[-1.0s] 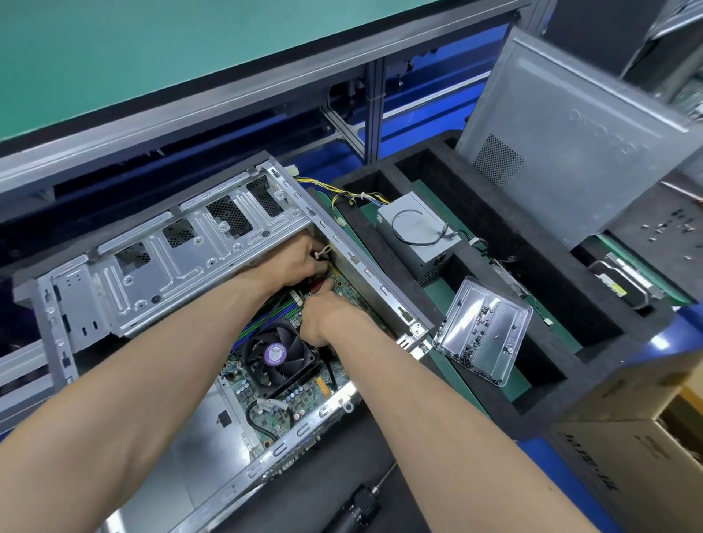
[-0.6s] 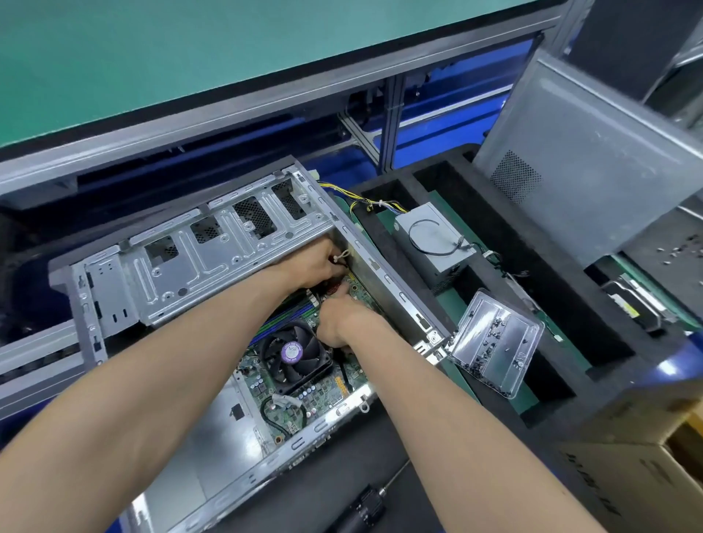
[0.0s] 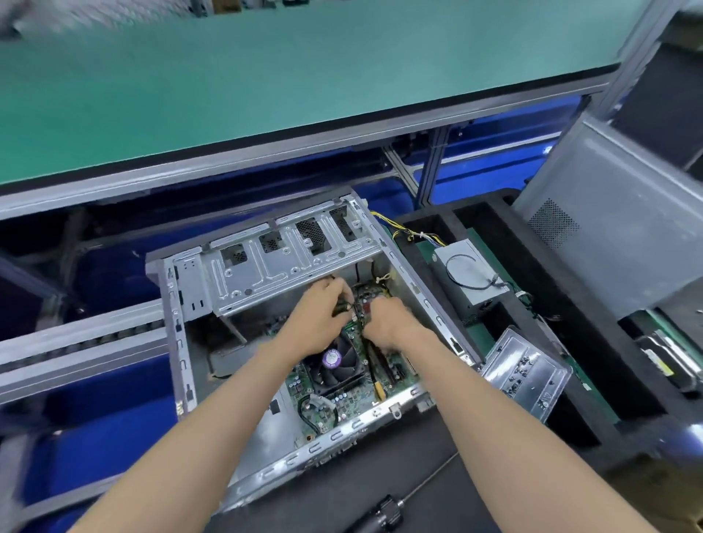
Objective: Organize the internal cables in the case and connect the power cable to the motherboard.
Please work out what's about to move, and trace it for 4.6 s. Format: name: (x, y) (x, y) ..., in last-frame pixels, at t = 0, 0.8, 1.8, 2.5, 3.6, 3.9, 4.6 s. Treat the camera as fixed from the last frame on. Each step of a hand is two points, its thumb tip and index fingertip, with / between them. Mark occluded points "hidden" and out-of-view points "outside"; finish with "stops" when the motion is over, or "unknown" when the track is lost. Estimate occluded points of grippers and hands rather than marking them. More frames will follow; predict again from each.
black cable with orange connector: (373, 370) (386, 364) (397, 353) (335, 292) (325, 336) (319, 318) (325, 314)
left hand: (349, 313)/(351, 301) (340, 315)/(350, 322) (362, 319)/(346, 334) (291, 332)/(293, 325) (306, 301)/(309, 296) (303, 299)/(308, 293) (312, 305)/(309, 309)
right hand: (373, 324)/(378, 326) (363, 321)/(367, 319) (354, 304)/(368, 316) (375, 286)/(365, 281) (337, 324)/(330, 323) (332, 335)/(311, 320) (327, 325)/(311, 316)

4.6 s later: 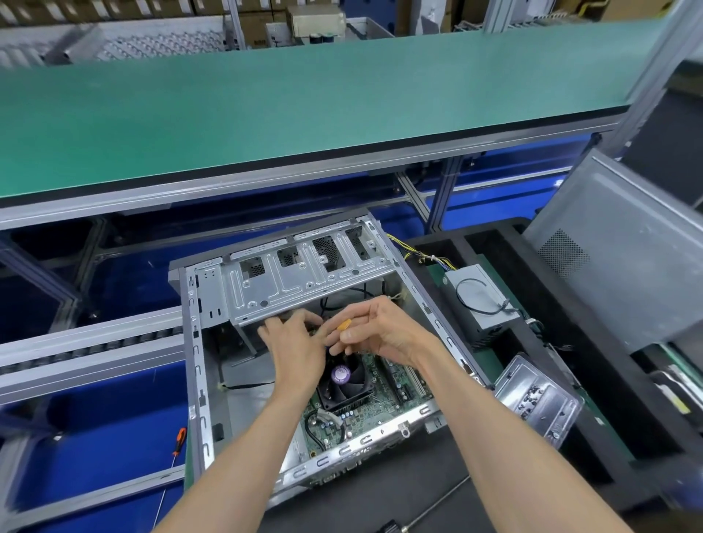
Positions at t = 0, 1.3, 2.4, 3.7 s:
open metal computer case: (319, 353) (319, 353) (317, 352) (293, 355)
black cable with orange connector: (339, 327) (341, 307) (323, 314) hidden
left hand: (325, 320)/(322, 323) (343, 310)/(353, 309) (331, 311)/(329, 302) (409, 332)/(395, 333)
right hand: (340, 340)/(324, 330) (356, 311)/(348, 299) (319, 355)/(353, 335) (322, 406)/(334, 362)

